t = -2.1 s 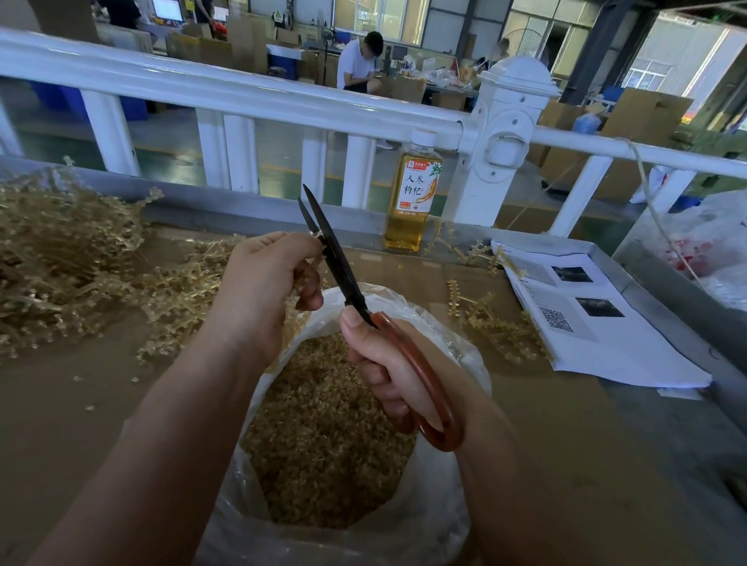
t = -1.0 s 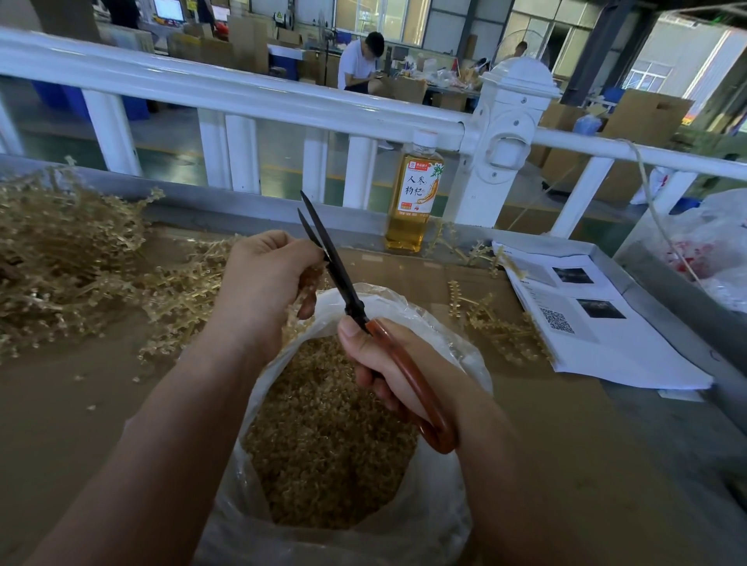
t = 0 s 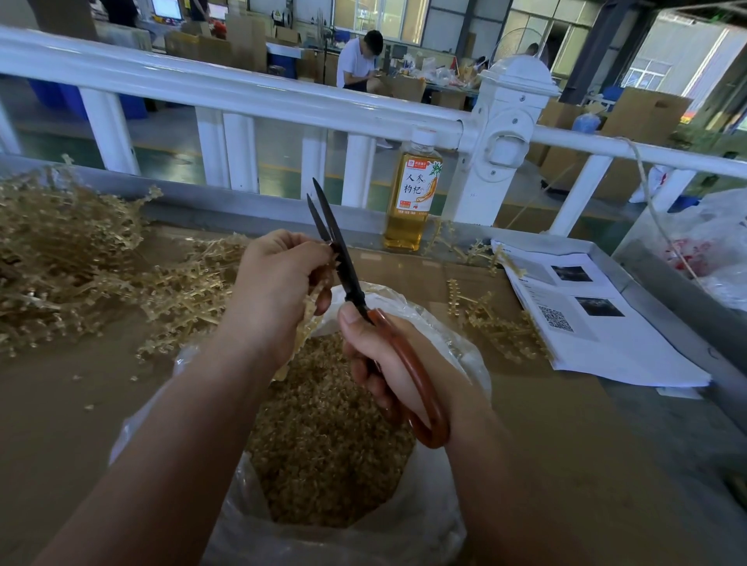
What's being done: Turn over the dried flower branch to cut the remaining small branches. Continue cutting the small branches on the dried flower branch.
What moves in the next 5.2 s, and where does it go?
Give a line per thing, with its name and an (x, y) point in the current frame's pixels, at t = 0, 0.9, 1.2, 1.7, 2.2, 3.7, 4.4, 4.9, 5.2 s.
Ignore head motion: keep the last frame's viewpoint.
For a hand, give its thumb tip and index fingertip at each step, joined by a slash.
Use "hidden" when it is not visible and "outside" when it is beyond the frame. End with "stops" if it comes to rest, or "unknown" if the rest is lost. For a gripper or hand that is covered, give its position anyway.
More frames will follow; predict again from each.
red-handled scissors: (360, 303) (362, 306) (365, 303) (395, 289) (449, 276) (442, 280) (369, 304) (366, 310) (358, 318)
golden dried flower branch: (310, 301) (303, 303) (304, 302) (343, 287) (374, 292) (301, 229) (280, 239) (288, 226) (275, 226)
left hand: (330, 248)/(329, 256) (327, 253)/(323, 256) (326, 252)/(324, 255) (342, 255)/(334, 260) (321, 225)/(335, 284) (323, 255)/(320, 255) (305, 247)/(312, 253) (327, 261)/(321, 261) (306, 250)/(303, 252)
right hand: (332, 297)/(341, 348) (331, 298)/(349, 352) (338, 295)/(349, 349) (334, 306)/(351, 331) (383, 304)/(409, 296) (397, 263)/(397, 301) (340, 309)/(349, 340) (337, 305)/(347, 349) (335, 309)/(350, 355)

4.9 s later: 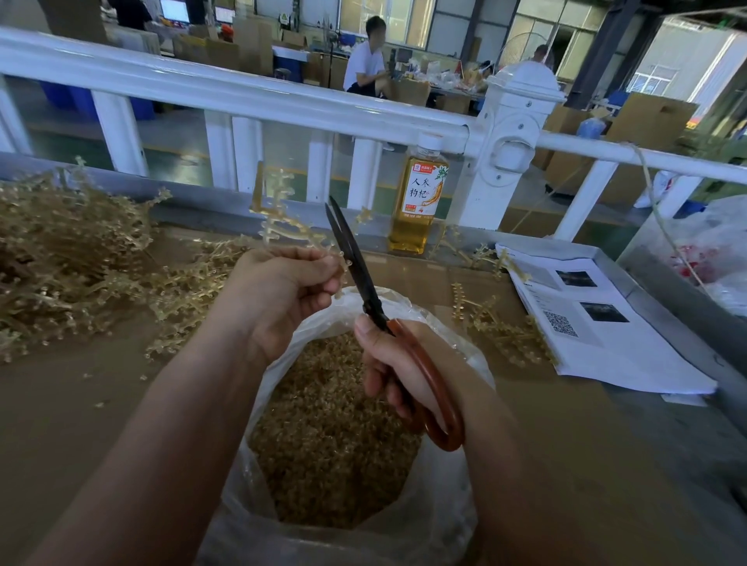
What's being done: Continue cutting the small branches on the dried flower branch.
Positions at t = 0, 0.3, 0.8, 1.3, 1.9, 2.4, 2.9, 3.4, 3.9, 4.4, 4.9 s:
red-handled scissors: (376, 312) (368, 320) (360, 329) (364, 321) (363, 321) (369, 317) (375, 314) stops
golden dried flower branch: (301, 229) (288, 229) (265, 214) (306, 225) (308, 227) (312, 226) (329, 228) (324, 227) (323, 224) (337, 238) (337, 235)
left hand: (338, 264)/(333, 264) (318, 252)/(315, 254) (295, 242)/(291, 244) (323, 262)/(320, 261) (320, 261)/(319, 261) (323, 258)/(324, 256) (339, 263)/(342, 265) (334, 260)/(338, 271) (331, 248)/(343, 260) (340, 260)/(352, 268) (338, 264)/(354, 272)
right hand: (348, 307)/(357, 350) (346, 311)/(361, 356) (334, 329)/(354, 362) (338, 319)/(348, 359) (345, 324)/(355, 355) unknown

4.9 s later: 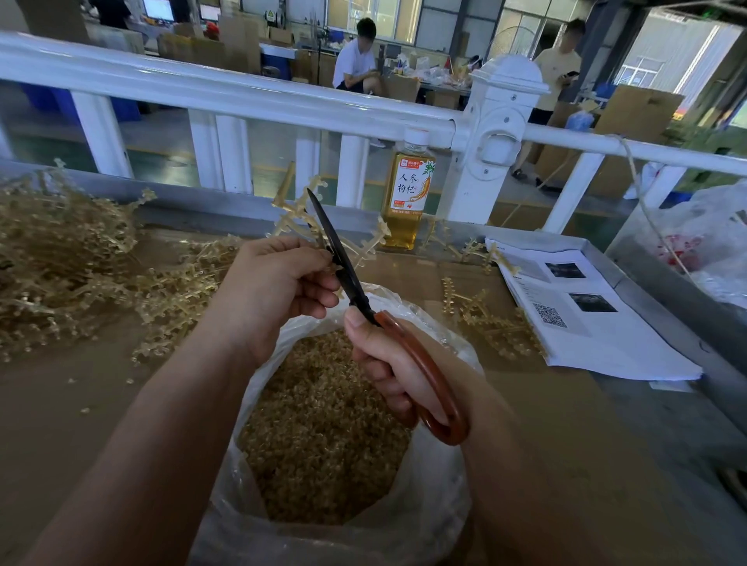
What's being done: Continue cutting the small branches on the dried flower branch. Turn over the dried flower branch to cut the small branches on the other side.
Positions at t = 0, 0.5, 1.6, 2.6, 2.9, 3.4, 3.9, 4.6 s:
red-handled scissors: (363, 305) (362, 305) (357, 308) (348, 316) (362, 310) (360, 310) (371, 316) (429, 281)
golden dried flower branch: (322, 231) (322, 233) (316, 231) (245, 223) (290, 222) (297, 213) (267, 212) (381, 288)
left hand: (325, 260)/(340, 268) (323, 261)/(340, 270) (313, 247)/(322, 259) (259, 235)/(266, 236) (310, 254)/(312, 260) (310, 243)/(313, 249) (284, 235)/(279, 238) (380, 324)/(387, 324)
right hand: (350, 313)/(349, 345) (353, 316)/(347, 349) (333, 307)/(342, 351) (320, 318)/(341, 363) (332, 309)/(352, 366) (329, 310)/(348, 365) (341, 325)/(363, 362) (373, 289)/(375, 306)

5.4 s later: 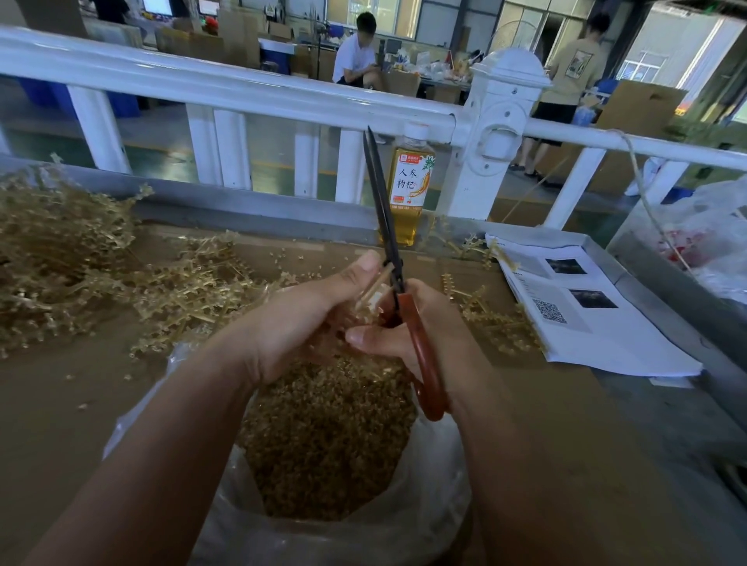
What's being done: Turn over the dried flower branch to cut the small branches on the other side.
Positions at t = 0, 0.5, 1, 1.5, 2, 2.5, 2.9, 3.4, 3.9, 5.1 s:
red-handled scissors: (398, 280) (429, 271) (427, 269) (431, 266) (438, 267) (436, 271) (452, 264) (381, 301) (374, 311) (369, 315)
golden dried flower branch: (368, 301) (357, 297) (353, 287) (355, 287) (356, 280) (357, 289) (362, 280) (309, 254) (294, 247) (283, 243)
left hand: (391, 267)/(405, 315) (367, 302)/(377, 307) (393, 322)/(391, 317) (383, 309)/(379, 304) (382, 300)/(383, 298) (380, 310)/(385, 303) (374, 277)/(381, 281) (333, 260)/(336, 258) (317, 248)/(323, 252) (309, 248)/(306, 248)
right hand: (336, 336)/(360, 302) (356, 321)/(377, 298) (354, 317)/(385, 306) (357, 316)/(383, 293) (369, 316)/(390, 300) (368, 312)/(393, 301) (376, 283)/(408, 280) (363, 307)/(358, 337) (360, 322)/(355, 353) (353, 325)/(362, 353)

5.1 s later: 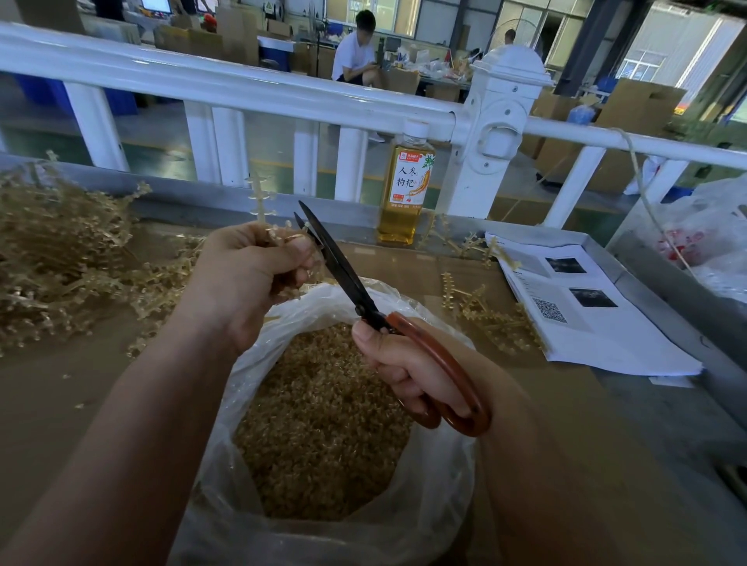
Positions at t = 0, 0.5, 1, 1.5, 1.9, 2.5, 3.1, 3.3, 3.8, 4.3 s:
red-handled scissors: (370, 313) (372, 313) (409, 286) (409, 280) (472, 258) (458, 262) (481, 269) (470, 268) (462, 261) (429, 273)
golden dried flower branch: (282, 239) (283, 239) (342, 285) (358, 305) (399, 285) (395, 275) (405, 286) (397, 286) (392, 281) (360, 258)
left hand: (309, 244)/(306, 244) (312, 246)/(310, 245) (350, 293)/(347, 294) (380, 353)/(380, 302) (292, 190)/(305, 222) (390, 284)/(394, 301) (352, 305)/(361, 274) (373, 306)/(390, 293) (387, 296)/(389, 302) (352, 251)/(359, 264)
right hand: (354, 322)/(363, 351) (353, 316)/(370, 348) (368, 289)/(393, 319) (358, 320)/(381, 308) (401, 278)/(428, 276) (386, 276)/(414, 276) (408, 276)/(437, 275) (400, 278)/(426, 278) (389, 279)/(423, 275) (408, 253)/(380, 309)

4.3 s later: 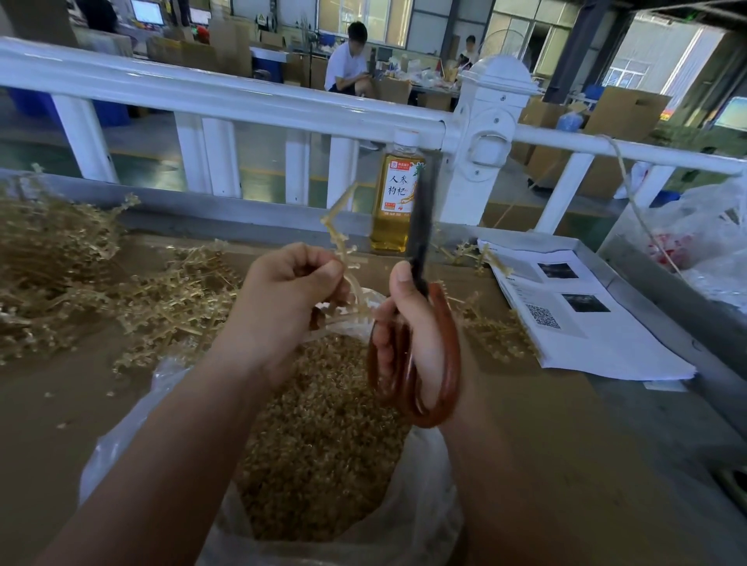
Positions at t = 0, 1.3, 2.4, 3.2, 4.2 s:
red-handled scissors: (416, 282) (343, 295) (339, 307) (341, 302) (334, 301)
golden dried flower branch: (347, 268) (305, 245) (291, 253) (306, 260) (299, 262)
left hand: (338, 261)/(346, 275) (298, 237)/(299, 242) (287, 232)/(290, 244) (308, 251)/(308, 253) (302, 252)/(307, 254)
right hand: (394, 263)/(367, 320) (328, 302)/(329, 359) (320, 319)/(332, 361) (330, 307)/(323, 356) (330, 314)/(330, 364)

